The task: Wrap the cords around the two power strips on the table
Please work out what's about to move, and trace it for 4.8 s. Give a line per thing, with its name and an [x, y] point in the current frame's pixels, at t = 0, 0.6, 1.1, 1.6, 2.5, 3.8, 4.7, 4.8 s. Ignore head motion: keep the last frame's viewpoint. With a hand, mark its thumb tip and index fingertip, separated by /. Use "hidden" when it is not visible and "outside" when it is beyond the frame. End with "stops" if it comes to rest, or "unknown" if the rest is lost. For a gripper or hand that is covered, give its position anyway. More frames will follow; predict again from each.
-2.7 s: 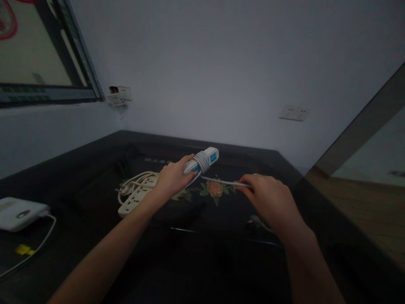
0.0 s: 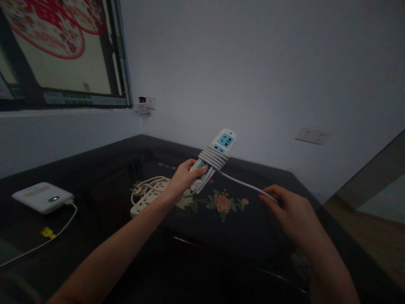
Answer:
white power strip with blue sockets: [214, 157] [216, 178] [227, 209] [241, 246] [254, 201] [213, 161] [234, 182] [235, 181]
left hand: [208, 167]/[202, 167] [209, 187]/[202, 180] [214, 211]/[215, 199] [220, 239]/[230, 227] [231, 216]/[230, 187] [212, 171]/[211, 168] [232, 202]/[232, 187] [233, 203]/[232, 187]
right hand: [261, 194]/[260, 198] [259, 214]/[245, 213] [256, 217]/[250, 221] [253, 212]/[250, 215] [242, 193]/[240, 199] [240, 195]/[237, 187] [233, 192]/[236, 186] [234, 192]/[237, 186]

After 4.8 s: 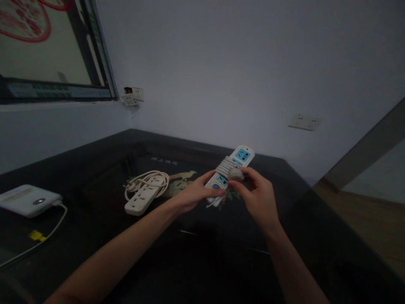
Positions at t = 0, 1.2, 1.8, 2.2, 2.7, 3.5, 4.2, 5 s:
white power strip with blue sockets: [229, 171] [224, 161] [227, 161] [228, 165] [227, 165] [228, 163] [241, 161] [238, 176]
left hand: [227, 192]/[227, 176] [225, 187]/[216, 159] [225, 190]/[217, 158] [224, 192]/[220, 161] [222, 192]/[217, 161] [223, 190]/[218, 159] [232, 196]/[226, 158] [234, 200]/[231, 172]
right hand: [229, 181]/[231, 175] [225, 185]/[218, 167] [222, 185]/[219, 172] [222, 185]/[221, 173] [220, 186]/[231, 164] [222, 183]/[224, 171] [228, 186]/[237, 172] [231, 185]/[235, 156]

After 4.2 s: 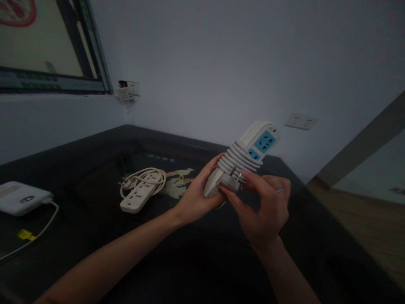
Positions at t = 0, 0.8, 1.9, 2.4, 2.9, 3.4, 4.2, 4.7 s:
white power strip with blue sockets: [241, 159] [237, 173] [228, 171] [234, 176] [232, 179] [235, 176] [231, 170] [229, 170]
left hand: [231, 194]/[225, 155] [233, 198]/[229, 170] [220, 176]/[218, 170] [218, 183]/[221, 168] [216, 190]/[224, 167] [220, 192]/[223, 163] [210, 167]/[203, 175] [211, 168]/[204, 175]
right hand: [228, 183]/[237, 169] [230, 183]/[234, 153] [238, 175]/[246, 151] [255, 160]/[253, 159] [253, 162]/[251, 159] [260, 164]/[260, 158] [254, 169]/[261, 160] [249, 170]/[257, 160]

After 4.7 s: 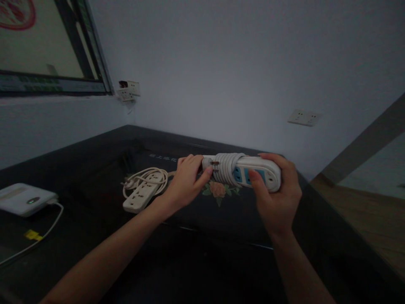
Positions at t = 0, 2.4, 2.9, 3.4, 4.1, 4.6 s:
white power strip with blue sockets: [230, 170] hidden [267, 209] stops
left hand: [211, 167]/[205, 175] [201, 230]/[209, 230] [201, 234]/[209, 236] [198, 222]/[207, 222] [130, 175]/[129, 170] [140, 180]/[138, 172]

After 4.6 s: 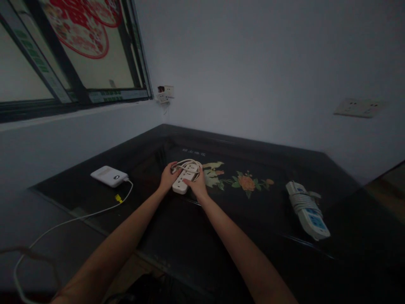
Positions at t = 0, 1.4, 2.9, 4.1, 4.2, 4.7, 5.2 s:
beige power strip with looped cord: [185, 177] [254, 222] [257, 223] stops
left hand: [181, 169]/[178, 163] [240, 212]/[240, 196] [239, 210]/[244, 204] [243, 229]/[248, 211] [243, 229]/[248, 211] [240, 220]/[244, 212] [240, 217]/[245, 210]
right hand: [183, 179]/[198, 164] [265, 220]/[273, 203] [270, 219]/[276, 205] [272, 219]/[272, 218] [272, 219]/[272, 219] [276, 215]/[273, 211] [273, 218]/[274, 206]

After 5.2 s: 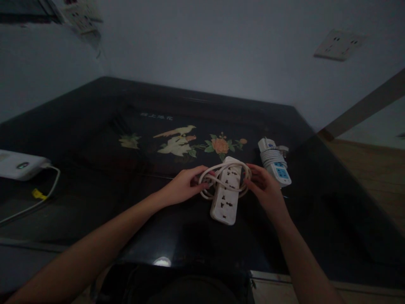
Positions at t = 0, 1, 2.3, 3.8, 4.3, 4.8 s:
left hand: [209, 186]/[215, 177] [208, 186]/[210, 183] [202, 164]/[205, 161] [200, 167]/[202, 166] [203, 170]/[208, 166] [207, 171]/[208, 162]
right hand: [244, 179]/[245, 167] [241, 180]/[242, 167] [240, 180]/[241, 163] [236, 167]/[234, 163] [231, 168]/[230, 166] [225, 171]/[223, 163]

